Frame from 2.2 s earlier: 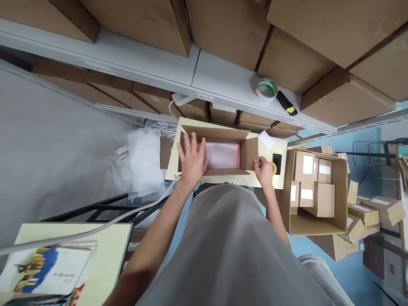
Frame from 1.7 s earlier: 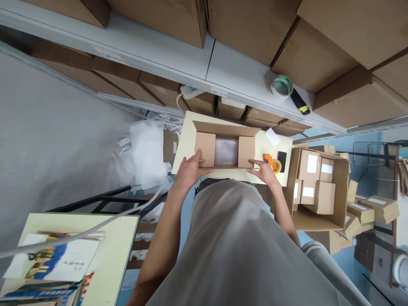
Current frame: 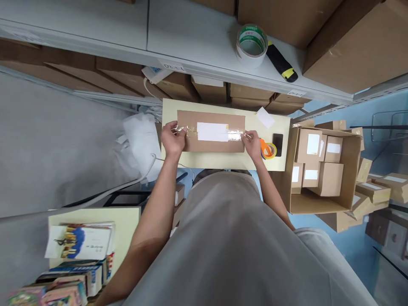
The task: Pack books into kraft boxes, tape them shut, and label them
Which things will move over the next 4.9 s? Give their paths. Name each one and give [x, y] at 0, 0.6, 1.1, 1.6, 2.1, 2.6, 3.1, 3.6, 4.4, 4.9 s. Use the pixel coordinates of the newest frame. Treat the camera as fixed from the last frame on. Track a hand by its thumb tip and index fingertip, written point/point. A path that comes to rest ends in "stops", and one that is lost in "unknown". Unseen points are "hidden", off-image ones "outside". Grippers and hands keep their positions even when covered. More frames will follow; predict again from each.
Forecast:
kraft cardboard box: [212, 132] [212, 131] [207, 131] [198, 131] [197, 129] [193, 131] [193, 131] [197, 132] [205, 132] [208, 132]
orange and blue tape dispenser: [267, 149] [265, 146] [226, 130] [198, 138] [200, 137] [200, 135] [200, 134] [201, 135] [202, 135] [205, 134]
left hand: [184, 129]/[177, 122] [187, 133]/[194, 127] [187, 131]/[194, 129] [182, 122]/[191, 129] [188, 129]/[191, 132] [159, 128]/[160, 131] [174, 128]/[175, 129] [179, 128]/[178, 127] stops
right hand: [245, 135]/[246, 135] [259, 149]/[262, 147] [222, 137]/[228, 137] [195, 147]/[210, 143] [195, 147]/[209, 142] [195, 144]/[214, 141] [194, 142]/[215, 141] [196, 144]/[216, 143] [195, 144]/[215, 142] [195, 143]/[213, 140]

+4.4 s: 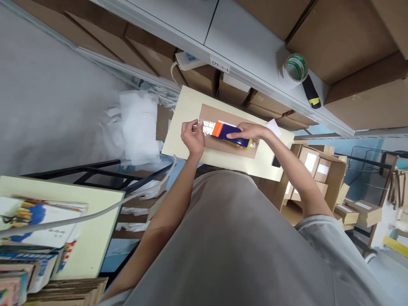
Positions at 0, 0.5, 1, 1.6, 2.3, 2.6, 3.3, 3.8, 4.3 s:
orange and blue tape dispenser: [230, 134] [232, 134] [276, 143] [286, 151] [265, 149] [263, 145] [264, 153] stops
left hand: [200, 123]/[199, 121] [199, 122]/[198, 121] [201, 123]/[201, 124] [198, 123]/[196, 122] [197, 123]/[194, 121] [197, 123]/[196, 121] [214, 126]/[202, 119] [212, 129]/[202, 122] [194, 138]/[187, 131]
right hand: [222, 141]/[236, 143] [222, 140]/[235, 141] [273, 151]/[281, 151] [285, 159]/[289, 159] [262, 154]/[265, 153] [258, 149]/[261, 147] [247, 141]/[259, 141] [257, 142]/[256, 140] [245, 155]/[248, 150]

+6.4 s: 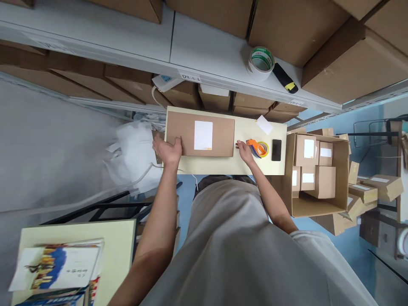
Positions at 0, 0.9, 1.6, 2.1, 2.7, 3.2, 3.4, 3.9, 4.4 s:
orange and blue tape dispenser: [257, 148] hidden [260, 178] [260, 216] [259, 208] [252, 173] [250, 169] [252, 179] [251, 188]
left hand: [178, 139]/[159, 133] [230, 167]/[229, 163] [255, 187]/[252, 184] [251, 213]/[250, 200] [252, 199]/[250, 196] [244, 168]/[243, 170] [243, 166]/[242, 167] [243, 179]/[244, 178] [241, 187]/[243, 186]

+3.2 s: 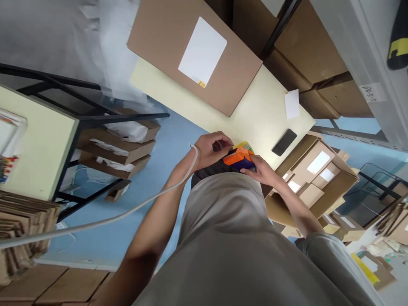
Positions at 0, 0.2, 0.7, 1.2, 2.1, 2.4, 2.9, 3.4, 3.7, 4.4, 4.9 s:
orange and blue tape dispenser: [240, 158] [242, 151] [235, 164] [229, 173] [219, 174] [217, 175] [224, 188] [246, 155] [250, 129] [249, 126] [243, 131]
left hand: [234, 146]/[232, 147] [235, 142]/[233, 142] [226, 156]/[227, 156] [219, 163]/[222, 163] [211, 166]/[213, 166] [201, 183]/[208, 179] [201, 221]/[210, 224] [201, 155]/[204, 155] [210, 120]/[211, 120] [209, 97]/[203, 92] unknown
right hand: [239, 171]/[245, 167] [242, 164]/[247, 162] [237, 175]/[245, 170] [233, 181]/[240, 175] [223, 183]/[230, 172] [223, 182]/[225, 171] [230, 191]/[234, 184] [242, 164]/[250, 156] [245, 135]/[254, 130] [244, 131]/[253, 129] [236, 137]/[243, 135]

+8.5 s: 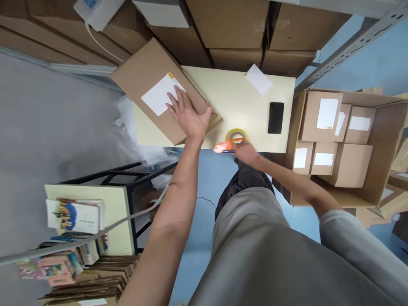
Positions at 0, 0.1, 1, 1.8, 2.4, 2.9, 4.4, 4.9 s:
kraft cardboard box: [166, 92] [165, 91] [173, 97] [173, 99] [173, 99] [174, 98] [198, 111] [188, 103]
orange and blue tape dispenser: [231, 143] [253, 133] [241, 104] outside outside stops
left hand: [209, 104]/[192, 88] [207, 102]/[195, 92] [216, 114]/[197, 93] outside [145, 88]/[162, 85] [209, 130]/[208, 112] [163, 95]/[164, 106] [180, 83]/[160, 63]
right hand: [233, 152]/[233, 144] [250, 143]/[253, 136] [231, 110]/[243, 101] outside outside [232, 138]/[234, 134] unknown

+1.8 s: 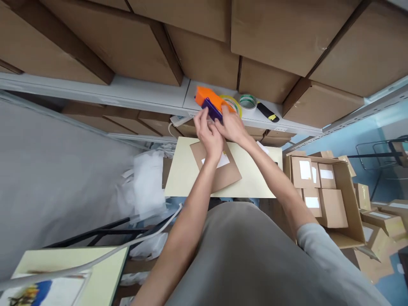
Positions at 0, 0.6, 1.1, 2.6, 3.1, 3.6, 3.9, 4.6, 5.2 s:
kraft cardboard box: [217, 163] [217, 163] [216, 163] [228, 169] [225, 165] stops
orange and blue tape dispenser: [216, 104] [209, 100] [209, 100] [209, 100] [209, 100] [209, 100] [209, 100] [209, 100] hidden
white label sheet: [263, 149] [263, 149] [263, 149] [263, 149] [260, 147] [262, 154] [259, 154] [266, 151] [272, 154]
left hand: [210, 119]/[208, 107] [214, 161]/[220, 159] [236, 182]/[235, 170] [209, 161]/[206, 167] [223, 155]/[214, 146] [260, 161]/[256, 156] [255, 158]/[254, 157] [266, 154]/[266, 154] [265, 164]/[267, 155]
right hand: [216, 118]/[219, 107] [229, 120]/[234, 112] [249, 186]/[248, 183] unknown

